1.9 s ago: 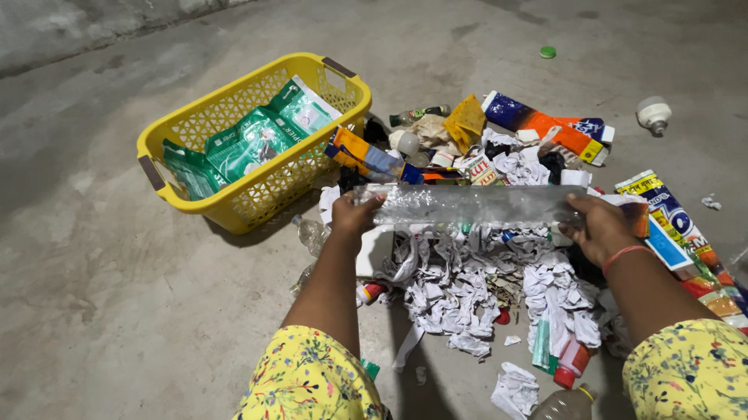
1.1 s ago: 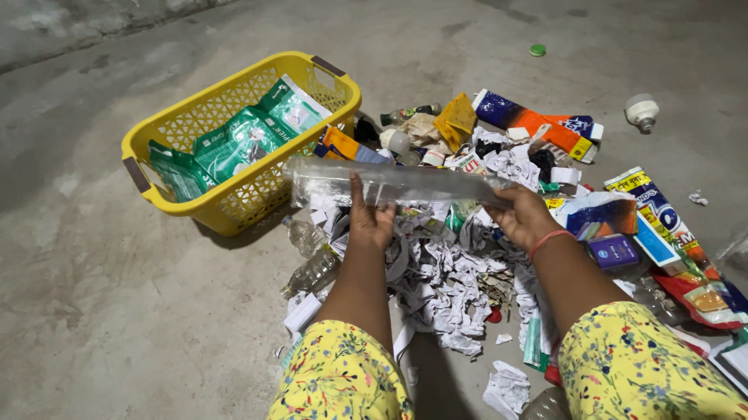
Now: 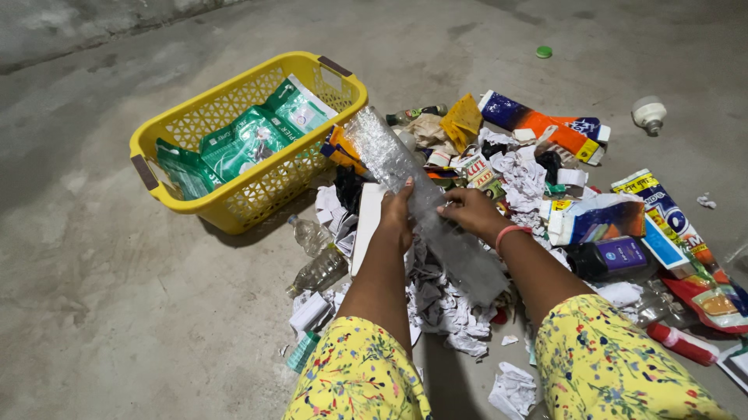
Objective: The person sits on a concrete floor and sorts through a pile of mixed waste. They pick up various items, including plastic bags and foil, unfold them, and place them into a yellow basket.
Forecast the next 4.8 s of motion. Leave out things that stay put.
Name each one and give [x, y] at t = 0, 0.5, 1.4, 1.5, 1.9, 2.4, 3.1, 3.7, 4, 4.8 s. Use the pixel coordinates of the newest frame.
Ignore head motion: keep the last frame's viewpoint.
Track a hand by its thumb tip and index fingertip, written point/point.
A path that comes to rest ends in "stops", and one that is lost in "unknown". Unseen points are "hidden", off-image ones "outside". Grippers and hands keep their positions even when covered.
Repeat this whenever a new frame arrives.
long clear plastic sleeve: [423, 207] [423, 203] [396, 202] [397, 202] [406, 200] [414, 200] [415, 212] [417, 211] [415, 212] [424, 204]
left hand: [410, 184]/[406, 186] [407, 187]/[407, 191] [365, 199]/[374, 197] [364, 201]/[374, 200] [360, 199]/[363, 194] [349, 199]/[353, 196] [310, 216]/[340, 209] [336, 217]/[344, 214] [343, 217]/[351, 214] [347, 197]/[361, 200]
right hand: [440, 210]/[441, 205] [445, 214]/[447, 205] [487, 212]/[483, 203] [487, 213]/[483, 203] [507, 209]/[499, 198] [516, 206]/[511, 197] [516, 208]/[512, 201] [517, 190]/[519, 180] [451, 190]/[466, 148] [435, 207]/[429, 202]

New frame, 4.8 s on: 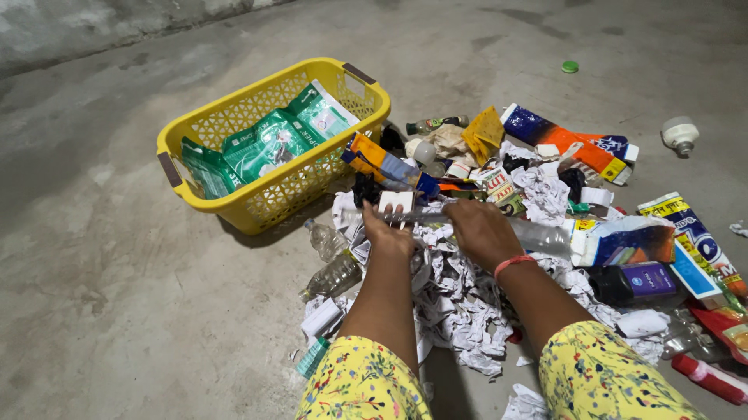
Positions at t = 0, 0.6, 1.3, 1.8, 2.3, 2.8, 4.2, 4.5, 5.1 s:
long clear plastic sleeve: [442, 215] [445, 220] [411, 219] [424, 212] [438, 220] [475, 255] [472, 223] [473, 223] [472, 210]
left hand: [364, 204]/[377, 207] [431, 190]/[447, 190] [376, 196]/[390, 186] [401, 188]/[414, 182] [412, 183]/[420, 178] [391, 189]/[390, 189] [460, 215]/[459, 215] [462, 219]/[461, 213] [454, 228]/[458, 216]
right hand: [454, 220]/[448, 214] [443, 218]/[449, 222] [484, 269]/[483, 265] [451, 203]/[452, 211] [455, 231]/[456, 231] [489, 260]/[491, 263] [477, 218]/[473, 213] stops

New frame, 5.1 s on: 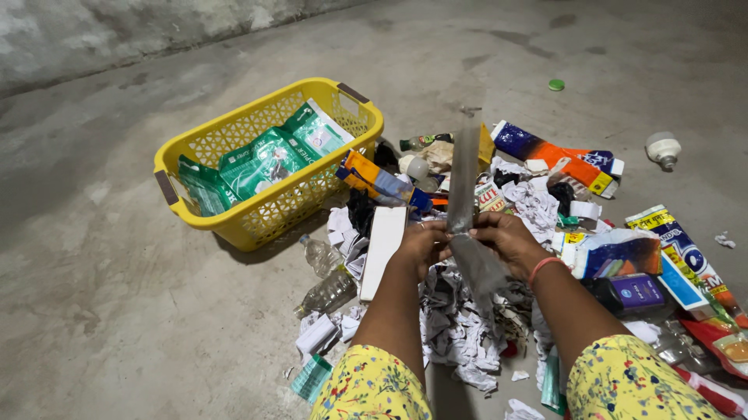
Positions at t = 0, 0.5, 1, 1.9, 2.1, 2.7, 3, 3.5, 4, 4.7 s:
long clear plastic sleeve: [463, 222] [453, 185] [465, 183] [464, 214] [464, 215] [476, 232] [476, 220] [470, 221] [447, 207] [433, 205]
left hand: [445, 239]/[449, 227] [445, 237]/[450, 235] [448, 210]/[444, 210] [459, 231]/[455, 227] [462, 236]/[458, 231] [467, 260]/[465, 254] [470, 252]/[473, 242] [464, 230]/[455, 229] [443, 213]/[435, 216] [430, 204]/[413, 202]
right hand: [471, 232]/[466, 225] [461, 237]/[451, 223] [465, 227]/[459, 223] [484, 201]/[464, 211] [490, 196]/[466, 212] [463, 243]/[461, 222] [470, 230]/[490, 203] [471, 228]/[466, 225] [467, 225]/[464, 216] [462, 229]/[464, 212]

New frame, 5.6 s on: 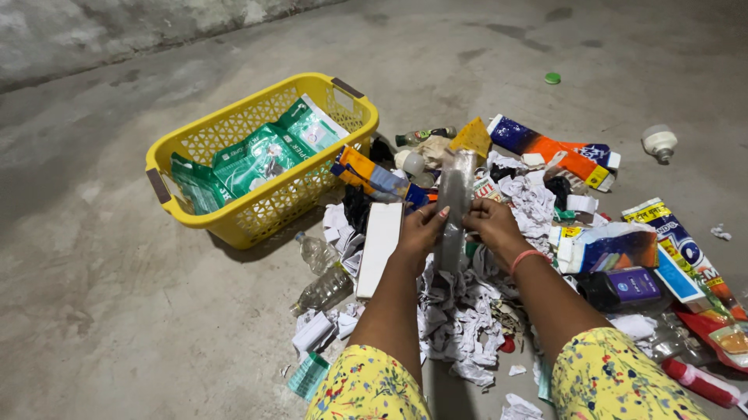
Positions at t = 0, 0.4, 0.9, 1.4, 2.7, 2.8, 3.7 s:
long clear plastic sleeve: [453, 211] [448, 217] [448, 224] [452, 237] [462, 254] [461, 254] [456, 259]

